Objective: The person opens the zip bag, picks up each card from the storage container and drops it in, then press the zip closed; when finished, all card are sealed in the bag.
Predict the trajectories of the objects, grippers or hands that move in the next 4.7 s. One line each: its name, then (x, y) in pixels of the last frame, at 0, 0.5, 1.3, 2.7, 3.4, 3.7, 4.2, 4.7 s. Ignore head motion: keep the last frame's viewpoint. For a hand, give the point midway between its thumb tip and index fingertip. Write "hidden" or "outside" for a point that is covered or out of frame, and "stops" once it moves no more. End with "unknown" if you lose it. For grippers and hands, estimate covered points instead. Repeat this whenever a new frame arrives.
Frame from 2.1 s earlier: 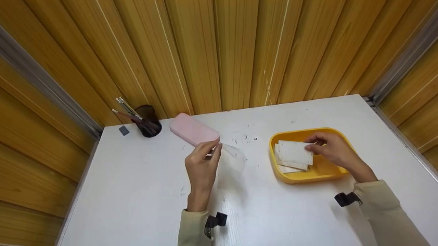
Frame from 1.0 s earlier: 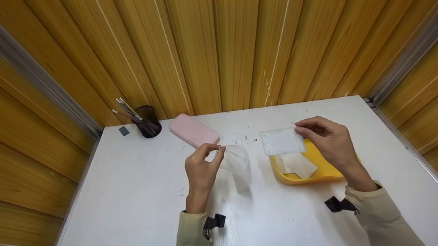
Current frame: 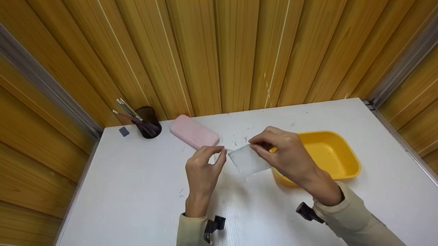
white card: (249, 160) (238, 164) hidden hidden hidden hidden hidden hidden
white card: (296, 167) (296, 167) hidden (297, 165) (302, 159) (293, 144) (271, 138) (246, 148)
right hand: (255, 150) (242, 157) (265, 149) (295, 158) (300, 143) (302, 132) (301, 137) (276, 153)

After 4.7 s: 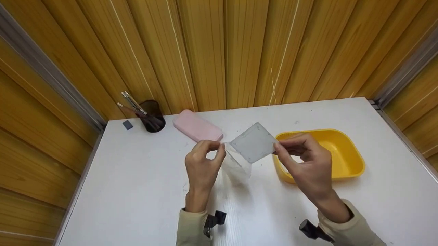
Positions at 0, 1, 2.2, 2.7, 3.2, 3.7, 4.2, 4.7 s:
white card: (254, 143) (238, 156) hidden hidden hidden hidden hidden hidden
white card: (293, 162) (293, 162) (293, 162) (293, 162) (296, 161) (297, 161) (296, 146) (282, 135)
right hand: (283, 149) (250, 163) (299, 147) (301, 157) (307, 158) (310, 155) (316, 143) (307, 137)

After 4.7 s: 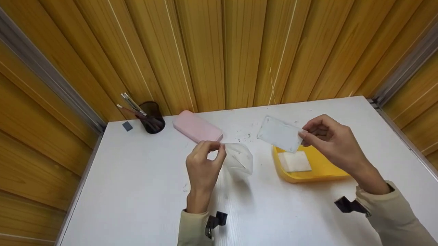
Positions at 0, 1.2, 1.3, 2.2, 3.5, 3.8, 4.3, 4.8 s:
white card: (281, 133) (256, 159) (254, 160) (242, 162) hidden hidden hidden hidden
right hand: (306, 136) (267, 154) (264, 155) (243, 159) (296, 146) (301, 151) (303, 159) (305, 160)

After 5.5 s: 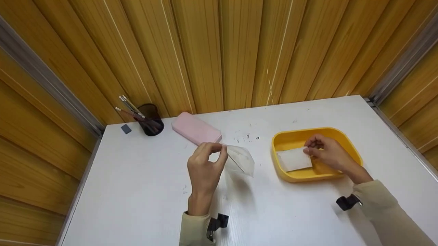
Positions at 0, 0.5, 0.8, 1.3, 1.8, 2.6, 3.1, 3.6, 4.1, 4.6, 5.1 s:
white card: (295, 159) (298, 153) (293, 143) (280, 141) (261, 154) (249, 162) (242, 162) hidden hidden hidden hidden
right hand: (310, 150) (311, 140) (310, 131) (304, 133) (277, 149) (257, 158) (246, 160) (250, 159) (277, 139) (291, 138) (298, 145)

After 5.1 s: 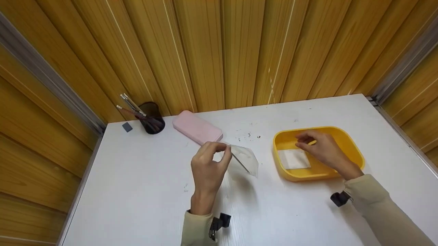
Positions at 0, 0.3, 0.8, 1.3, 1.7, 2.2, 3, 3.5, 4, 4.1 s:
white card: (294, 159) (294, 159) (294, 159) (294, 158) (294, 159) (296, 159) (291, 135) hidden (266, 153) (264, 154)
right hand: (300, 144) (303, 148) (304, 155) (306, 156) (307, 156) (310, 154) (313, 133) (301, 139) (283, 151) (280, 153)

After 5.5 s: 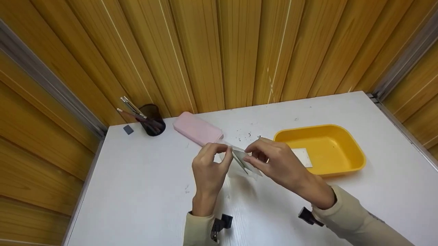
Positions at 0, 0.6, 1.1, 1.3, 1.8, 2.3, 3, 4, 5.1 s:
right hand: (249, 160) (246, 162) (259, 157) (267, 153) (286, 144) (297, 143) (303, 150) (305, 155) (309, 149)

